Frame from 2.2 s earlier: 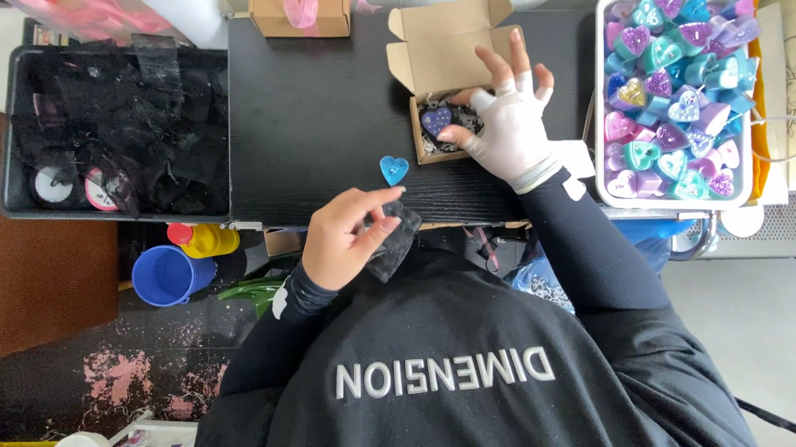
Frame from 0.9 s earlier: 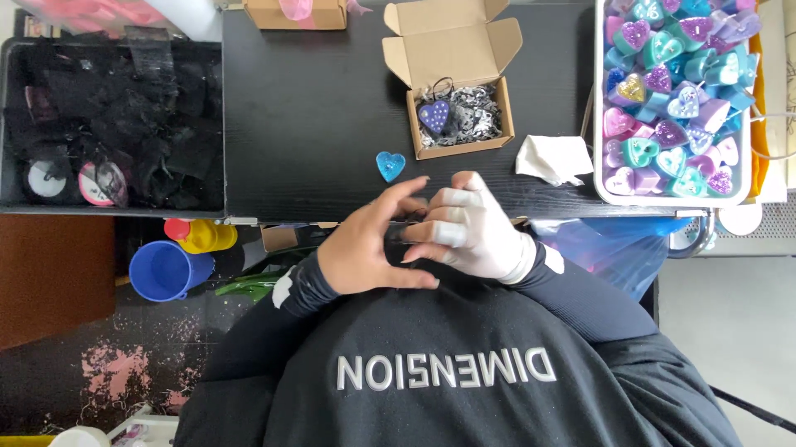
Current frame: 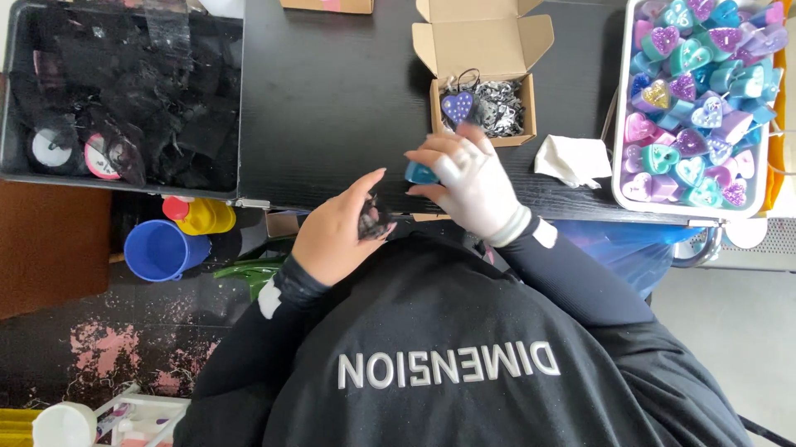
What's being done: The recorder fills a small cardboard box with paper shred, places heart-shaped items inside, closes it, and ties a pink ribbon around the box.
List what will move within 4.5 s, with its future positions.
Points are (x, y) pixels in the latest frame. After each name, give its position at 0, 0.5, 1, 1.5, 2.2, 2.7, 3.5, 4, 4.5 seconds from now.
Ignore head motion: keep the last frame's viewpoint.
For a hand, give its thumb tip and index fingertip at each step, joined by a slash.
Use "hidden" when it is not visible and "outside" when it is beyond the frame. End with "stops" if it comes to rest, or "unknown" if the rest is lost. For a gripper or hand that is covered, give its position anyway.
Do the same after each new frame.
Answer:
blue heart: (422, 173) (510, 187) (503, 203) (483, 194) (477, 189) (487, 192) (478, 196) (480, 197) (483, 203)
black mesh drawstring pouch: (374, 219) (475, 205) (486, 212) (489, 203) (476, 191) stops
left hand: (389, 232)/(381, 170) (480, 222)/(484, 153) (491, 227)/(508, 147) (481, 206)/(492, 136) (485, 198)/(487, 132) (476, 166)/(482, 156) (456, 163)/(460, 152) (440, 172)/(438, 177) (456, 191)/(435, 157)
right hand: (415, 194)/(412, 153) (488, 215)/(513, 172) (486, 236)/(501, 187) (472, 225)/(495, 178) (486, 190)/(494, 187) (500, 185)/(505, 181) (512, 200)/(522, 169) (512, 207)/(523, 165) (490, 186)/(498, 178)

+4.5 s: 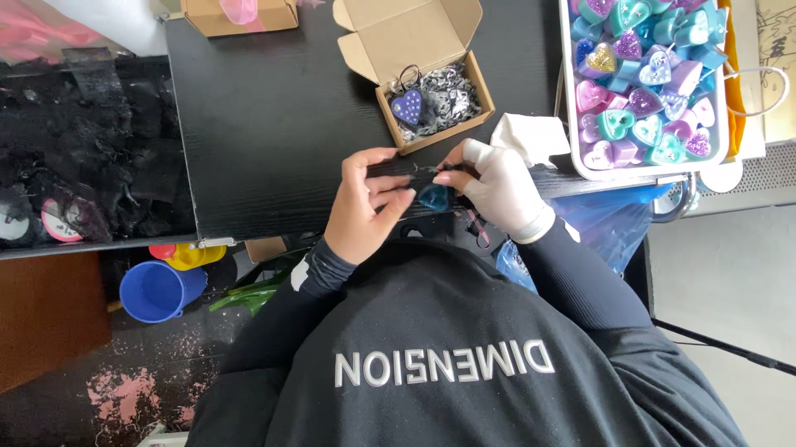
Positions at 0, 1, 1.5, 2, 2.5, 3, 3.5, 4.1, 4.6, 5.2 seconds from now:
small cardboard box: (424, 72) (424, 72) (424, 72) (437, 84) (455, 126) (451, 123) (448, 121) stops
blue heart: (433, 197) (449, 198) (466, 179) (483, 86) (448, 137) (451, 154) (454, 152) (454, 145) (452, 152) (455, 141)
black mesh drawstring pouch: (430, 191) (445, 199) (464, 187) (477, 94) (448, 139) (451, 153) (454, 151) (454, 144) (452, 149) (457, 142)
purple dotted heart in mesh pouch: (407, 107) (407, 107) (407, 107) (407, 107) (407, 107) (407, 107) (407, 107) (407, 107) (407, 107) (431, 138)
left hand: (405, 189)/(378, 160) (443, 216)/(412, 140) (463, 213)/(451, 151) (409, 167)/(423, 153) (414, 176)/(407, 167) (420, 180)/(407, 175) (419, 178)/(406, 172) (421, 180)/(412, 174) (421, 183)/(412, 177) (421, 164)/(418, 121)
right hand: (439, 179)/(447, 169) (452, 226)/(446, 192) (477, 182)/(463, 177) (500, 94)/(488, 80) (461, 142)/(468, 133) (458, 159)/(468, 145) (454, 156)/(477, 126) (447, 165)/(463, 126) (447, 166)/(462, 129) (455, 179)/(512, 112)

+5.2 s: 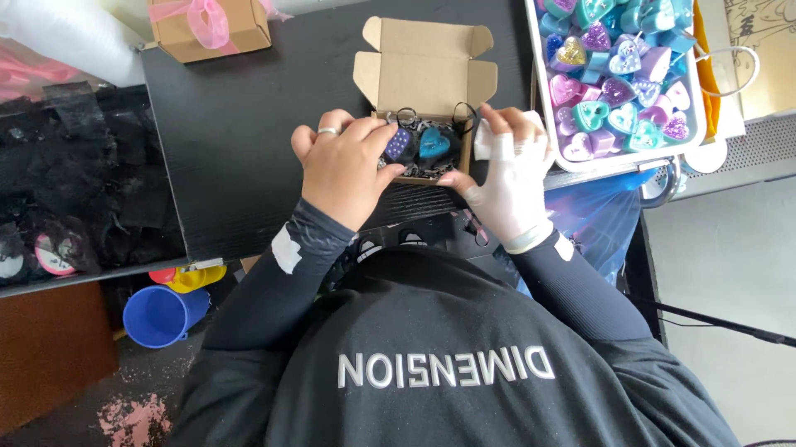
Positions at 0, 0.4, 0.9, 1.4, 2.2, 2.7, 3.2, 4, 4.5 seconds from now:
small cardboard box: (424, 120) (425, 119) (425, 121) (420, 124) (422, 122) (415, 123) (415, 153) (416, 181) (416, 176)
blue heart: (433, 144) (433, 144) (436, 146) (433, 149) (435, 151) (432, 152) (429, 160) hidden hidden
purple dotted heart in mesh pouch: (397, 145) (407, 144) (408, 147) (401, 154) (400, 156) (395, 160) (384, 159) hidden hidden
left hand: (401, 169)/(394, 127) (405, 166)/(408, 128) (416, 169)/(411, 126) (416, 185)/(407, 128) (409, 189)/(403, 137) (412, 196)/(322, 109) (404, 199)/(354, 116) (406, 222)/(388, 166) (403, 208)/(338, 148)
right hand: (437, 181)/(487, 110) (426, 196)/(458, 123) (418, 199)/(438, 123) (431, 163)/(441, 119) (456, 143)/(492, 116) (463, 124)/(503, 76) (445, 218)/(466, 114) (449, 209)/(458, 157) (471, 173)/(458, 136)

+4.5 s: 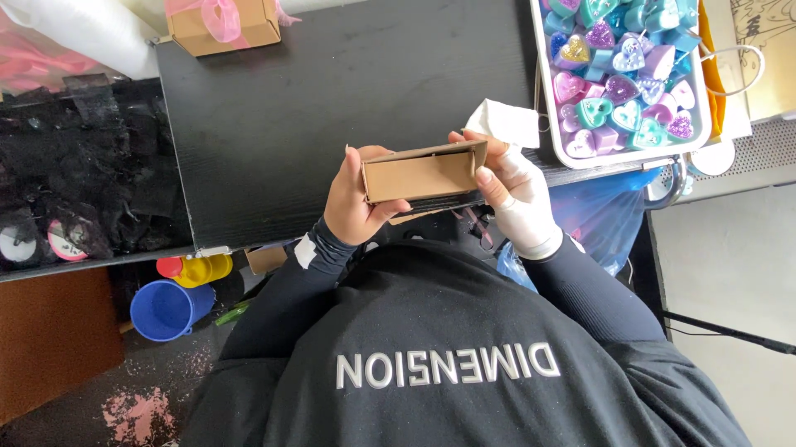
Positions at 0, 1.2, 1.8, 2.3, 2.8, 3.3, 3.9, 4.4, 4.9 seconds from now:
small cardboard box: (423, 174) (425, 194) (455, 179) (462, 166) (469, 170) (466, 170) stops
pink ribbon: hidden hidden hidden hidden (565, 234) (572, 222) (596, 223) (494, 282) (548, 240)
left hand: (410, 206)/(346, 145) (418, 225)/(386, 209) (438, 223)/(414, 130) (448, 206)/(429, 138) (455, 210)/(439, 136) (451, 214)/(437, 128) (448, 222)/(406, 139) (455, 262)/(487, 184) (425, 262)/(427, 253)
right hand: (478, 172)/(465, 134) (498, 201)/(483, 116) (511, 236)/(543, 154) (573, 222)/(572, 220) (519, 212)/(527, 209) (569, 223)/(576, 213) (599, 226)/(592, 207) (517, 285)/(507, 288) (724, 231)/(690, 232)

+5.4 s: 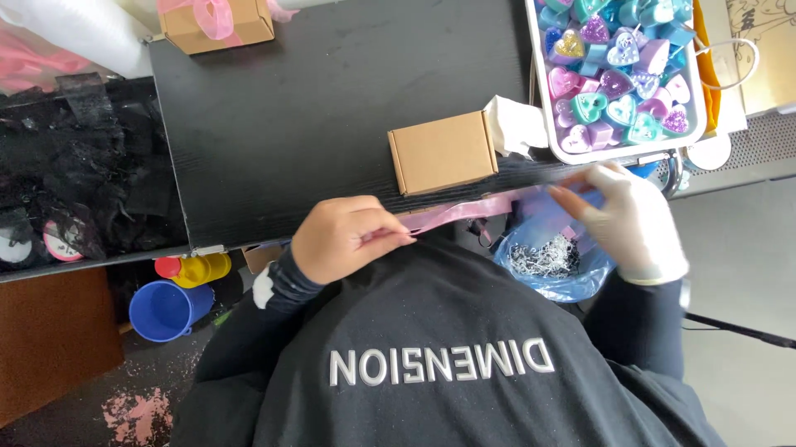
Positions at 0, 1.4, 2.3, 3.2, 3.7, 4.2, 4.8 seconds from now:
small cardboard box: (442, 153) (415, 144) (394, 187) (403, 159) (406, 135) (411, 138) (417, 168)
pink ribbon: (466, 210) (380, 240) (359, 242) (348, 217) (407, 195) (465, 173) (481, 172)
left hand: (408, 243)/(401, 231) (386, 219)/(402, 206) (375, 189)/(377, 153) (362, 171)/(343, 98) (499, 215)/(551, 173) (492, 184)/(510, 127) (449, 225)/(457, 123)
right hand: (551, 201)/(562, 185) (423, 195)/(441, 115) (447, 180)/(397, 147) (420, 179)/(433, 116) (235, 120)/(246, 25) (461, 168)/(461, 157) (550, 117)/(517, 124)

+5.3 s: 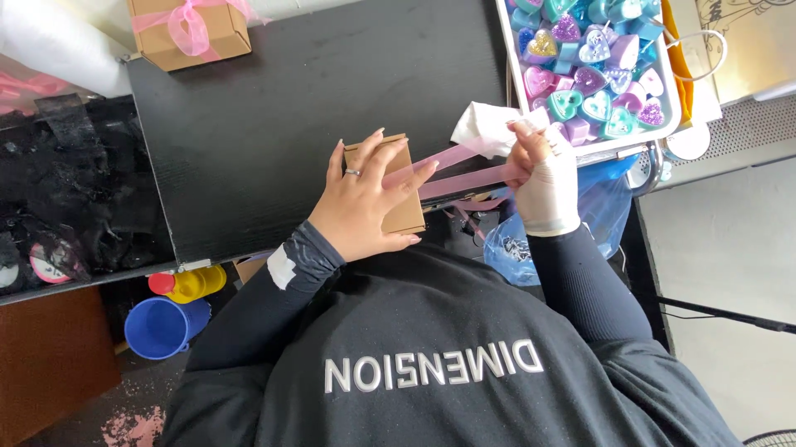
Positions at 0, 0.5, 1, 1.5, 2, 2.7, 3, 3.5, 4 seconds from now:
small cardboard box: (387, 186) (385, 187) (383, 183) (384, 179) (388, 165) (394, 178) (398, 179) (412, 172) (415, 175)
pink ribbon: (460, 181) (469, 180) (466, 195) (474, 194) (450, 164) (425, 232) (432, 223) (400, 189) (407, 186)
left hand: (416, 244)/(435, 165) (412, 243)/(430, 175) (413, 239)/(416, 173) (414, 236)/(421, 168) (430, 210)/(428, 161) (417, 196)/(416, 145) (416, 191)/(395, 138) (388, 178)/(390, 144) (386, 178)/(391, 150)
right hand: (522, 128)/(509, 131) (520, 150)/(519, 147) (517, 197)/(536, 136) (544, 190)/(535, 143) (360, 259)/(345, 246) (436, 164)/(427, 113) (422, 164)/(402, 126) (421, 150)/(424, 136) (444, 196)/(456, 218)

